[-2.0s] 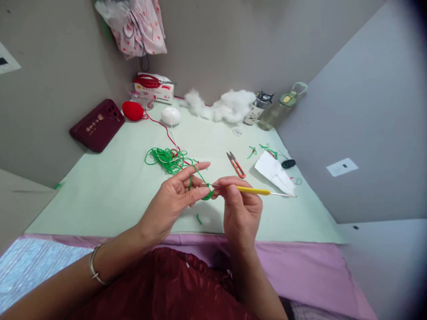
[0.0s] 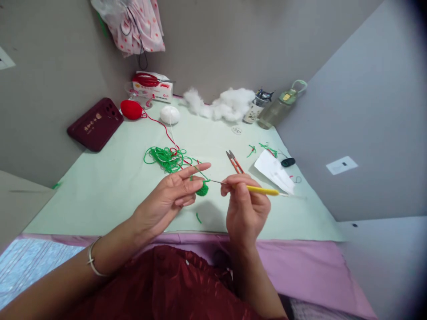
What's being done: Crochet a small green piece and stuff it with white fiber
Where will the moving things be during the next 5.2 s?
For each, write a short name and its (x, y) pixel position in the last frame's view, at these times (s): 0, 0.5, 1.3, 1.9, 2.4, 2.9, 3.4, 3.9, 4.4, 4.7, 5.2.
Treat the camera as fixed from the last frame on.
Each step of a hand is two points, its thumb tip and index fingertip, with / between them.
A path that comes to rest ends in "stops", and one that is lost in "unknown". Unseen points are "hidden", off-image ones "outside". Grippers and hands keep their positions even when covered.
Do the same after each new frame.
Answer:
yellow-handled crochet hook: (259, 190) (245, 185) (251, 192) (247, 184) (257, 195) (249, 220) (261, 193) (262, 195) (261, 193) (259, 198) (258, 198)
left hand: (211, 183)/(213, 168) (212, 192)/(209, 164) (212, 189)/(211, 165) (209, 191)/(210, 169) (205, 192)/(209, 168) (209, 192)/(207, 164) (211, 189)/(212, 167) (208, 190)/(213, 183) (211, 189)/(211, 177) (209, 189)/(208, 170) (208, 190)/(207, 166)
right hand: (234, 184)/(224, 183) (227, 180)/(219, 182) (230, 184)/(221, 185) (235, 179)/(227, 184) (233, 189)/(222, 192) (222, 201)/(212, 197) (239, 186)/(228, 189) (239, 187)/(227, 188) (239, 186)/(228, 187) (233, 191)/(222, 193) (232, 190)/(220, 192)

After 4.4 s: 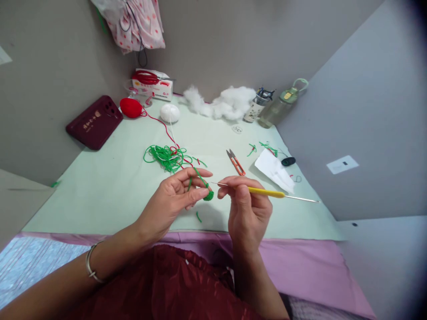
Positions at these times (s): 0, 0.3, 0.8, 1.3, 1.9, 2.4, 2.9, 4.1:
yellow-handled crochet hook: (263, 192) (261, 197) (259, 197) (259, 200) (253, 192) (258, 192) (222, 237) (252, 187)
left hand: (212, 187)/(211, 176) (210, 188)/(208, 169) (209, 189)/(208, 164) (210, 194)/(204, 155) (212, 195)/(207, 161) (208, 189)/(206, 160) (213, 192)/(207, 163) (206, 184)/(212, 170)
right hand: (241, 185)/(229, 186) (235, 190)/(223, 192) (233, 189)/(221, 191) (232, 193)/(221, 195) (231, 187)/(223, 188) (237, 188)/(225, 192) (215, 202)/(203, 199) (229, 181)/(219, 183)

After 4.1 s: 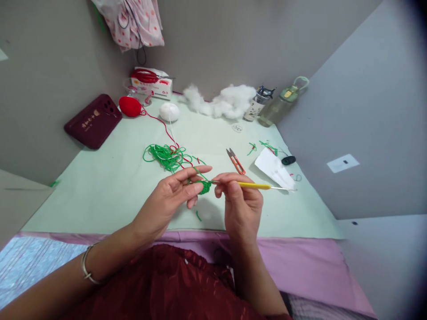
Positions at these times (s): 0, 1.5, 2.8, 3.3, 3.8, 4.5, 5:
yellow-handled crochet hook: (252, 186) (221, 222) (255, 199) (218, 235) (249, 200) (249, 181) (254, 194)
right hand: (229, 180)/(219, 182) (211, 193)/(204, 186) (228, 192)/(217, 190) (207, 201)/(198, 195) (216, 190)/(207, 185) (231, 178)/(219, 183) (230, 189)/(218, 188)

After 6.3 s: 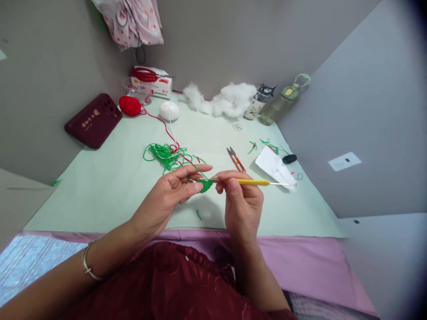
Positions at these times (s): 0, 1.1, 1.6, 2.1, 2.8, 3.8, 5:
yellow-handled crochet hook: (251, 182) (250, 191) (244, 187) (250, 196) (245, 203) (252, 202) (244, 189)
right hand: (227, 178)/(218, 179) (219, 184)/(210, 181) (222, 180)/(214, 181) (223, 190)/(212, 186) (214, 188)/(206, 181) (225, 193)/(215, 187) (222, 180)/(212, 180)

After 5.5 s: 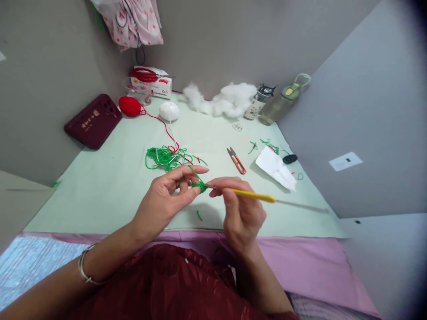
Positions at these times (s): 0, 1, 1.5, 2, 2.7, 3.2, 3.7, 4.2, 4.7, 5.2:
yellow-handled crochet hook: (251, 195) (255, 188) (254, 182) (263, 191) (246, 191) (253, 192) (250, 190) (258, 187) (251, 185) (215, 226)
right hand: (224, 189)/(212, 185) (231, 183)/(219, 183) (234, 181)/(220, 184) (236, 184)/(222, 185) (223, 181)/(214, 180) (227, 188)/(215, 185) (227, 184)/(216, 184) (233, 182)/(221, 181) (229, 183)/(217, 183) (208, 198)/(196, 192)

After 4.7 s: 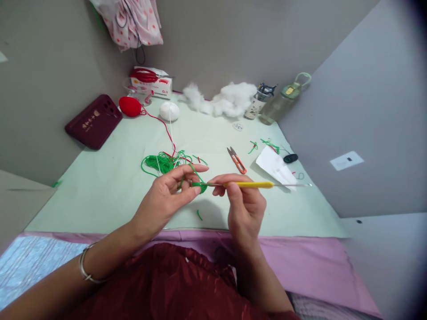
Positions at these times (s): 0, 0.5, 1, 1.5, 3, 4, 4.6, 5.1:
yellow-handled crochet hook: (251, 185) (215, 226) (241, 204) (249, 186) (231, 220) (244, 190) (256, 186) (266, 195)
right hand: (228, 182)/(217, 182) (207, 197)/(196, 192) (213, 190)/(205, 184) (223, 182)/(215, 181) (209, 198)/(200, 191) (222, 183)/(213, 183) (236, 184)/(221, 184) (238, 188)/(227, 185)

